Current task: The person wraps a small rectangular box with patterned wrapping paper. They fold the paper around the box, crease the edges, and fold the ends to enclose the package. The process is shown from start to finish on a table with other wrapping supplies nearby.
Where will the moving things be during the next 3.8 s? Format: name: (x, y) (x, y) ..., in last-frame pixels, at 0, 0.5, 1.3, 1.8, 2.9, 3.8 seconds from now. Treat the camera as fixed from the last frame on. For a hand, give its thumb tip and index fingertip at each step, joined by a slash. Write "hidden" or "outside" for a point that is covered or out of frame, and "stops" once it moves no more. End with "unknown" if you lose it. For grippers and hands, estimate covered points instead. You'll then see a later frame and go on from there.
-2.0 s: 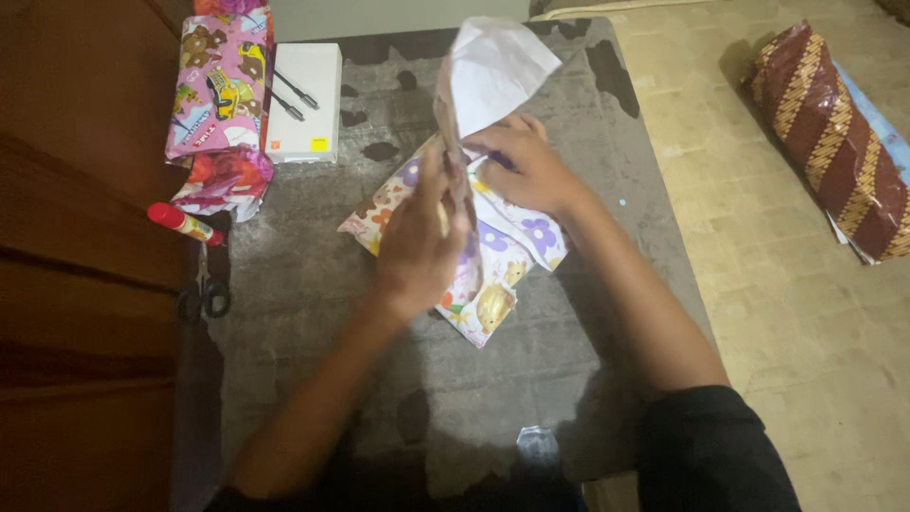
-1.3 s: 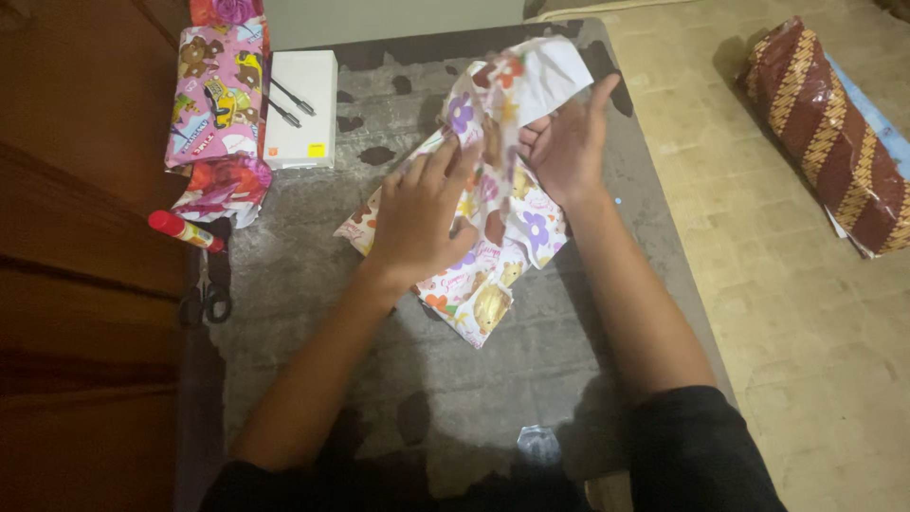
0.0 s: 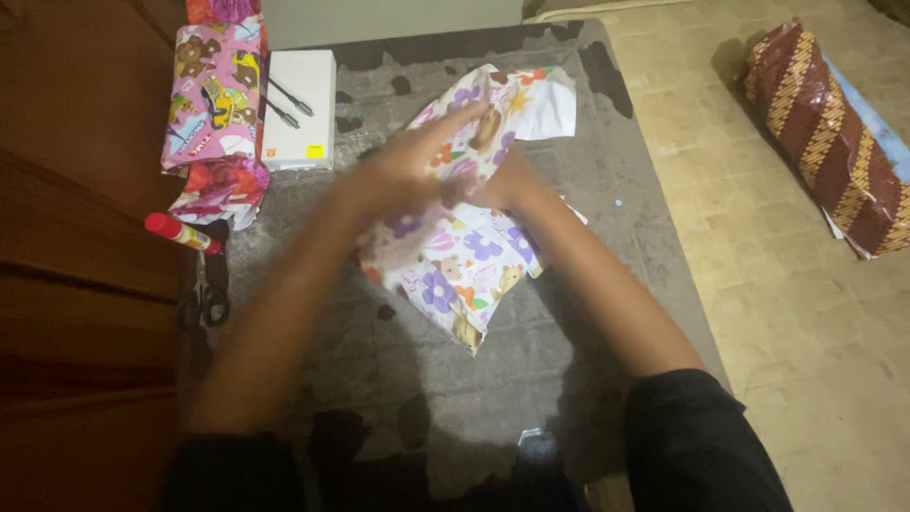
box in white floral animal-print wrapping paper: (455, 228) (442, 219) (454, 225) (449, 224) (461, 247) (463, 248)
left hand: (480, 186)/(481, 105) (427, 238)/(435, 169) (451, 258)/(469, 207) (402, 335)/(412, 257) (480, 407)/(499, 302) (485, 387)/(516, 317)
right hand: (442, 188)/(440, 138) (461, 176)/(450, 163) (546, 118)/(534, 119) (542, 166)/(533, 145) (563, 172)/(558, 155) (544, 230)/(536, 184)

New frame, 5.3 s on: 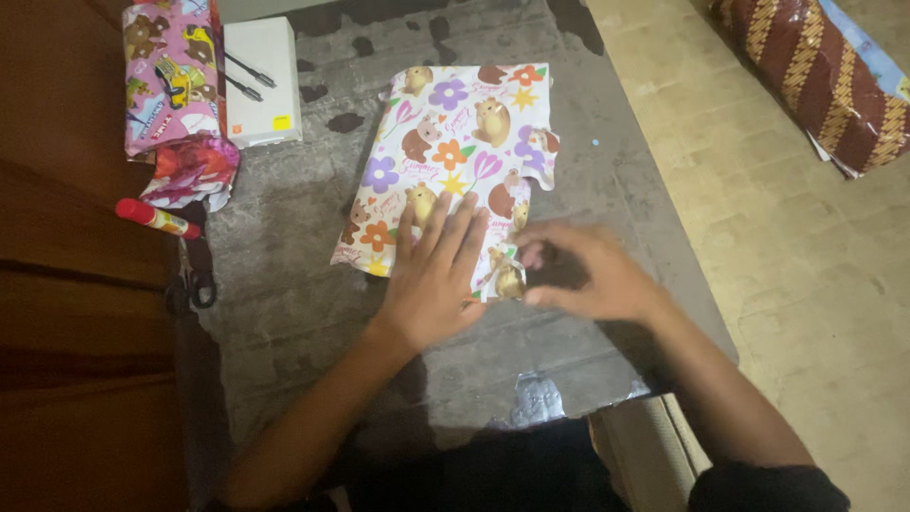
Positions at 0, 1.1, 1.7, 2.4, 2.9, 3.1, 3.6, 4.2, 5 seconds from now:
box in white floral animal-print wrapping paper: (445, 178) (456, 173) (459, 175) (467, 179) (467, 183) (470, 180) (456, 166) stops
left hand: (479, 299)/(478, 213) (517, 295)/(523, 245) (511, 298)/(519, 255) (450, 300)/(482, 221) (452, 278)/(469, 225) (444, 278)/(470, 235) (453, 246)/(497, 234) (500, 269)/(515, 235) (498, 262)/(487, 210)
right hand: (530, 301)/(522, 245) (530, 245)/(520, 240) (520, 273)/(520, 238) (496, 291)/(511, 255) (499, 301)/(505, 255) (513, 285)/(506, 251) (521, 265)/(531, 218) (526, 270)/(534, 238) (501, 264)/(512, 237)

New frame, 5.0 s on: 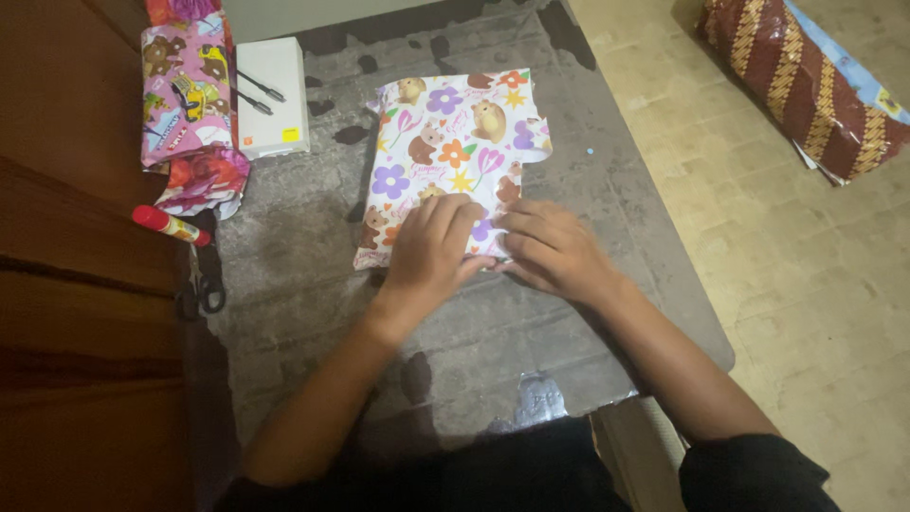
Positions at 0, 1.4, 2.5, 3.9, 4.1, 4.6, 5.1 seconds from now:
left hand: (494, 265)/(482, 214) (447, 258)/(454, 250) (466, 252)/(459, 234) (435, 239)/(417, 184) (426, 250)/(420, 193) (396, 219)/(416, 204) (479, 262)/(466, 215)
right hand: (496, 266)/(507, 239) (481, 251)/(492, 240) (479, 265)/(490, 251) (483, 249)/(475, 205) (484, 251)/(476, 210) (487, 284)/(464, 245) (588, 179)/(586, 164)

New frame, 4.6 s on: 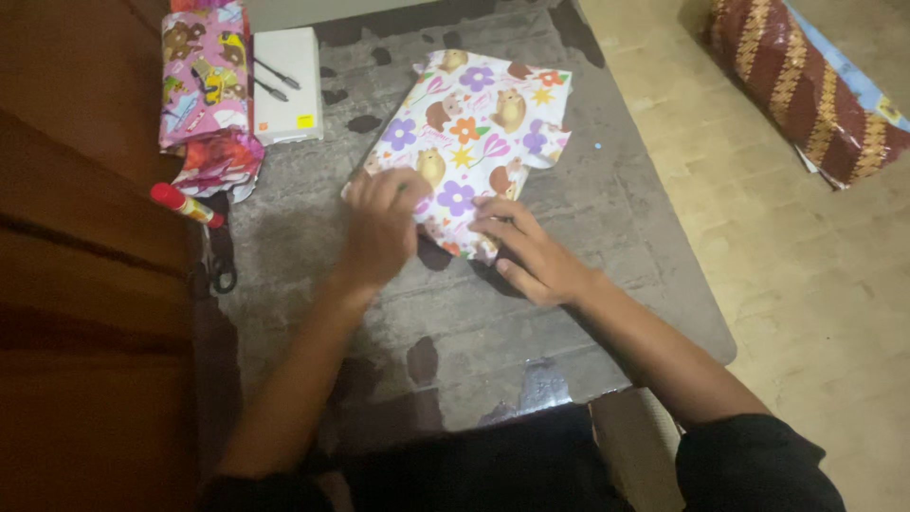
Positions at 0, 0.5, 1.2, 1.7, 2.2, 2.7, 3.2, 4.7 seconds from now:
box in white floral animal-print wrapping paper: (462, 149) (462, 145) (448, 146) (452, 140) (448, 142) stops
left hand: (408, 200)/(428, 187) (488, 246)/(477, 198) (431, 235)/(421, 191) (475, 219)/(467, 175) (454, 198)/(454, 189) (478, 198)/(487, 155) (475, 207)/(487, 177) (419, 226)/(399, 193)
right hand: (495, 265)/(474, 227) (597, 168)/(596, 154) (505, 213)/(516, 176) (506, 210)/(499, 187) (555, 162)/(560, 148) (531, 186)/(546, 161) (515, 198)/(528, 158) (493, 202)/(481, 154)

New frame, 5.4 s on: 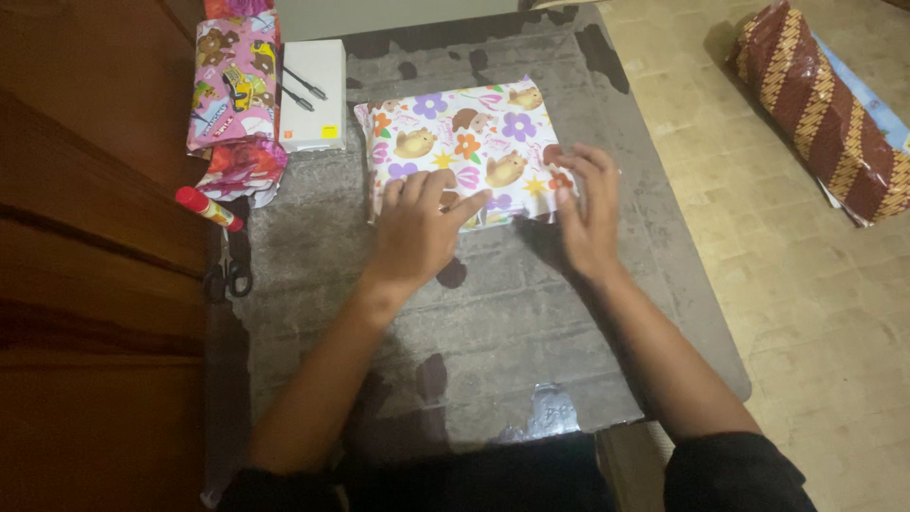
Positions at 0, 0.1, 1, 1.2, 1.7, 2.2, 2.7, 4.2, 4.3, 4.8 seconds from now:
left hand: (458, 215)/(492, 192) (466, 228)/(484, 196) (512, 228)/(530, 201) (528, 228)/(529, 204) (540, 219)/(539, 198) (541, 222)/(548, 199) (538, 220)/(537, 195) (451, 235)/(452, 189) (422, 221)/(423, 172) (421, 218)/(430, 197)
right hand: (558, 194)/(563, 165) (576, 178)/(578, 163) (561, 204)/(562, 173) (560, 214)/(562, 173) (564, 219)/(568, 167) (564, 219)/(567, 168) (566, 224)/(564, 159) (539, 222)/(521, 193) (540, 224)/(523, 193) (526, 220)/(512, 186)

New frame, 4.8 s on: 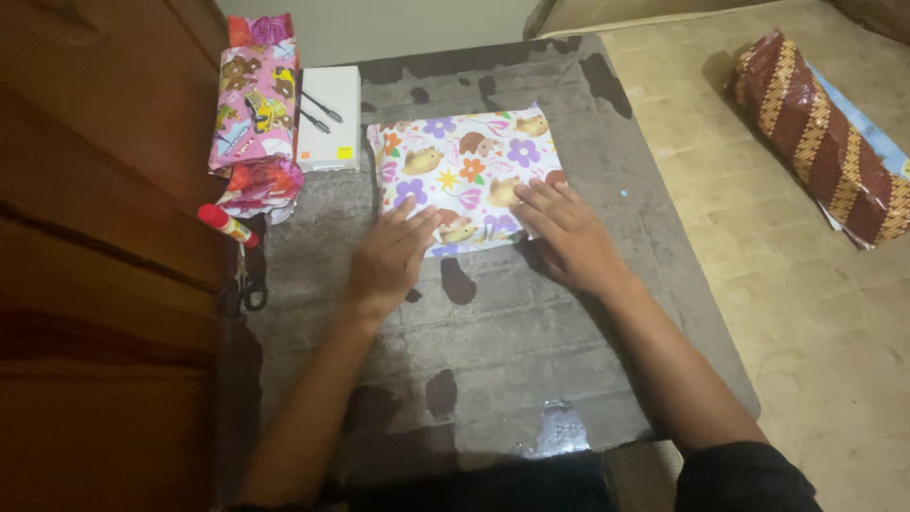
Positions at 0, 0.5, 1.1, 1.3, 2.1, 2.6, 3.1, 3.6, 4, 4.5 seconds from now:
box in white floral animal-print wrapping paper: (469, 182) (465, 187) (468, 190) (465, 189) (468, 195) (475, 187) (464, 169) (472, 218) stops
left hand: (429, 238)/(437, 218) (421, 238)/(438, 226) (447, 256)/(450, 250) (443, 252)/(444, 244) (400, 191)/(410, 218) (418, 199)/(394, 168) (419, 191)/(392, 137) (400, 243)/(424, 218) (408, 212)/(409, 203) (411, 215)/(389, 191)
right hand: (531, 241)/(518, 208) (519, 250)/(507, 206) (520, 248)/(504, 215) (508, 253)/(494, 223) (535, 167)/(537, 171) (525, 181)/(524, 171) (527, 195)/(533, 143) (553, 225)/(531, 207) (543, 194)/(545, 186) (550, 195)/(549, 187)

